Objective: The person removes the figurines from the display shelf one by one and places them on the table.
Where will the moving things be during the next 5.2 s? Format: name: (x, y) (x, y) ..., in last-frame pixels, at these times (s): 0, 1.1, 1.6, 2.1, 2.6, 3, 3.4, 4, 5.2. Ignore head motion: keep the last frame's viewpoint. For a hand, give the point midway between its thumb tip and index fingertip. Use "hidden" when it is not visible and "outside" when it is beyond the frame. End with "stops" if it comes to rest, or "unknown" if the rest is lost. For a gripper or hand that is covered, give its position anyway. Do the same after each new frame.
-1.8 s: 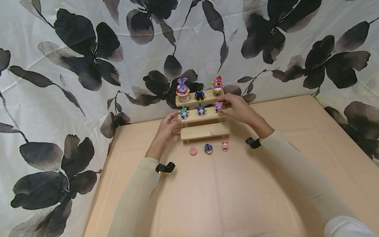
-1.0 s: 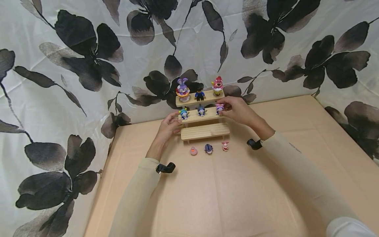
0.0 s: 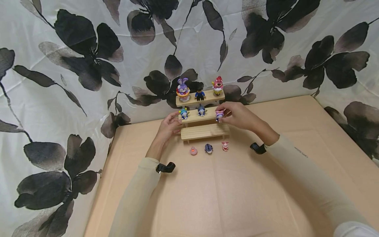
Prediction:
small figurine with pink and purple hat: (220, 116) (226, 127) (228, 136) (229, 143) (230, 148) (230, 152) stops
right hand: (218, 116) (224, 127) (227, 136) (227, 143) (227, 149) (229, 154) (229, 155) (230, 154) (224, 129)

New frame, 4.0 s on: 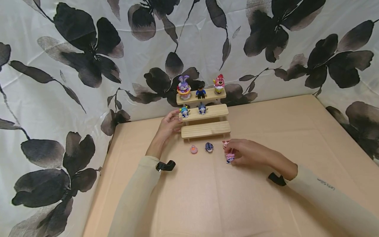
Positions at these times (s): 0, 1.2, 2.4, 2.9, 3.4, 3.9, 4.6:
right hand: (229, 160) (223, 133) (208, 111) (203, 110) (200, 110) stops

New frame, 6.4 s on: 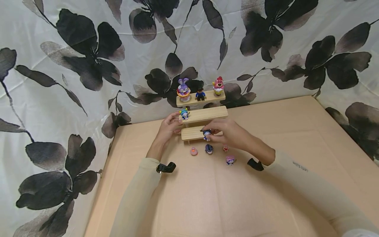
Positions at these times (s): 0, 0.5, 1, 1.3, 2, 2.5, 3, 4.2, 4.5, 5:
small figurine with dark hood: (207, 135) (207, 136) (207, 147) (208, 152) (211, 160) stops
right hand: (204, 135) (205, 136) (204, 147) (205, 154) (208, 163) (209, 164) (209, 164) (200, 138) (197, 129) (193, 120)

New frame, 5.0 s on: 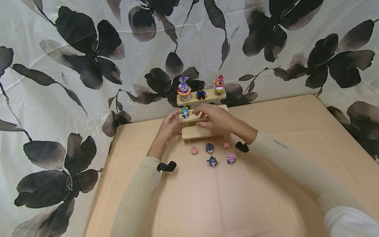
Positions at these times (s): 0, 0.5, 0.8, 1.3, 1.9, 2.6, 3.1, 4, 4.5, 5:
small figurine with teal and green hat: (185, 113) (185, 113) (185, 113) (185, 113) (185, 114) (185, 113) (187, 115) (192, 130) (191, 147) (191, 157)
right hand: (194, 119) (191, 112) (188, 111) (182, 111) (181, 112) (182, 112) (184, 113) (189, 130) (187, 150) (186, 160)

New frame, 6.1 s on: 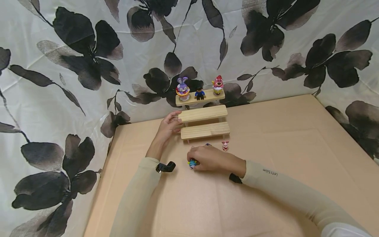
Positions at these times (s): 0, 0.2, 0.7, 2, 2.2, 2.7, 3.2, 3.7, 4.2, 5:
right hand: (190, 167) (190, 167) (192, 163) (209, 104) (210, 97) (214, 82) (215, 82) (215, 83) (217, 83) (218, 85)

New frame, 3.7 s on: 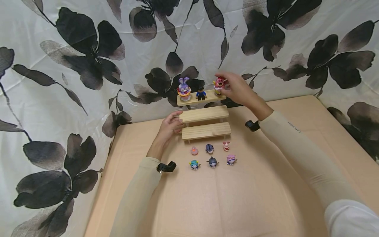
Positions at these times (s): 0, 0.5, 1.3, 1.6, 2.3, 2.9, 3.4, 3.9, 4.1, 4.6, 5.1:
pink bear cupcake figurine: (219, 85) (219, 85) (221, 85) (220, 88) (220, 100) (223, 112) (225, 128) (228, 143) (230, 148) (232, 158) (233, 166)
right hand: (216, 82) (218, 83) (219, 85) (217, 88) (218, 101) (221, 114) (223, 131) (227, 147) (228, 151) (229, 162) (231, 171)

